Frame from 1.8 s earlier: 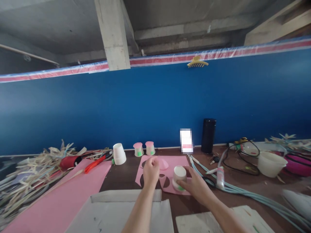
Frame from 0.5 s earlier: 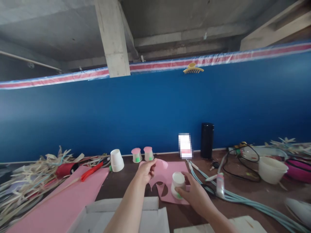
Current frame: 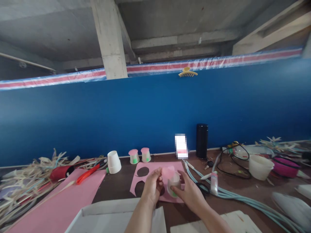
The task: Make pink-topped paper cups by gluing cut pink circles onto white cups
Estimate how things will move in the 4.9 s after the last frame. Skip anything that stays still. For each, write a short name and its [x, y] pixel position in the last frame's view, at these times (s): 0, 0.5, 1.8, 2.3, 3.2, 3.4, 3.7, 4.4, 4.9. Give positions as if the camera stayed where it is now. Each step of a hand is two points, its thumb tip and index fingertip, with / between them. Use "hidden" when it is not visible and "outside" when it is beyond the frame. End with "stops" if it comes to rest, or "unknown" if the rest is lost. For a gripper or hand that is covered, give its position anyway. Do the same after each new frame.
pink paper circle: [168, 173] [173, 177] [172, 177] [173, 178] [173, 177] [173, 177] stops
left hand: [161, 168]/[160, 172] [166, 170]/[164, 176] [166, 172]/[164, 177] [167, 173]/[165, 178] [166, 171]/[166, 169] [168, 172]/[170, 166] [169, 175]/[172, 168] stops
right hand: [174, 186]/[177, 171] [175, 186]/[177, 171] [173, 189]/[171, 167] [174, 185]/[174, 169] [174, 182]/[174, 170] [174, 182]/[174, 170] [174, 182]/[174, 170] [177, 184]/[178, 167] [179, 176]/[179, 168]

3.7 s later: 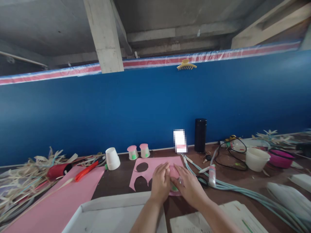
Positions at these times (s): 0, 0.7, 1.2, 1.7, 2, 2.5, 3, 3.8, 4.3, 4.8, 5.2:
right hand: [173, 177]/[173, 165] [176, 179]/[177, 161] [178, 171]/[178, 163] [178, 169]/[177, 163] [178, 168]/[173, 161] [176, 168]/[171, 164] [175, 170]/[171, 163] [175, 174]/[173, 163] [177, 172]/[173, 163] [181, 168]/[177, 159] [178, 172]/[174, 163]

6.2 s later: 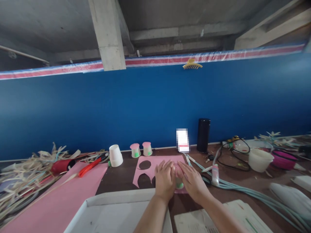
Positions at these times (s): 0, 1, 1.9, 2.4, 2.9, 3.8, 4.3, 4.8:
left hand: [173, 168]/[175, 161] [172, 168]/[174, 161] [173, 169]/[173, 159] [175, 170]/[174, 161] [175, 171]/[174, 162] [167, 167]/[166, 155] [172, 169]/[173, 161] [171, 169]/[173, 161]
right hand: [179, 172]/[176, 162] [180, 168]/[176, 160] [185, 165]/[183, 156] [180, 171]/[177, 162] [179, 172]/[180, 159] [188, 166]/[189, 153] [178, 170]/[177, 160] [178, 171]/[178, 160]

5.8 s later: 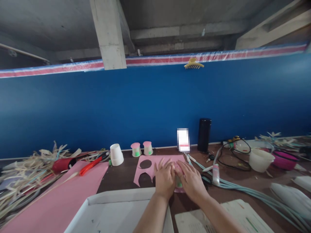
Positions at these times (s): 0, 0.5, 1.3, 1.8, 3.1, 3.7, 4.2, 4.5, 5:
pink paper circle: [177, 169] [178, 170] [176, 170] [177, 171] [164, 159] [146, 149] [132, 141] [125, 137] [124, 138]
white paper cup with green print: [179, 179] [179, 180] [178, 178] [177, 178] [166, 167] [148, 154] [135, 146] [128, 141] [125, 144]
left hand: [172, 167]/[176, 163] [173, 167]/[175, 159] [166, 165]/[165, 155] [181, 184]/[167, 161] [170, 169]/[162, 162] unknown
right hand: [178, 170]/[177, 162] [180, 170]/[180, 158] [185, 166]/[186, 154] [195, 161]/[191, 157] [188, 164]/[185, 164] [176, 175]/[175, 185] unknown

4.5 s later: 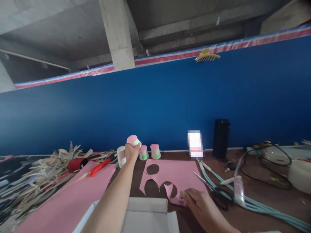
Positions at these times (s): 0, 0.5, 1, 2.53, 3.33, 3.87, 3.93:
pink paper circle: [132, 139] [131, 141] [132, 146] stops
white paper cup with green print: [135, 144] [132, 146] [133, 152] stops
left hand: [139, 143]/[132, 144] [136, 145]/[128, 146] [136, 151]/[130, 150] [136, 157]/[133, 155] [135, 158]/[131, 160] [137, 154]/[130, 156] [137, 154]/[130, 156]

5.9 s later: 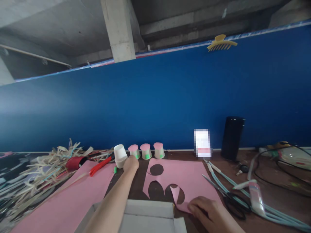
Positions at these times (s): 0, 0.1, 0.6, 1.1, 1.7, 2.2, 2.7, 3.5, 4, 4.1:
right hand: [190, 203]/[191, 215] [190, 203]/[190, 214] [190, 203]/[191, 215] [191, 204]/[191, 213] [190, 203]/[190, 214] [190, 203]/[190, 213] [191, 202]/[190, 211] [193, 197]/[190, 200] stops

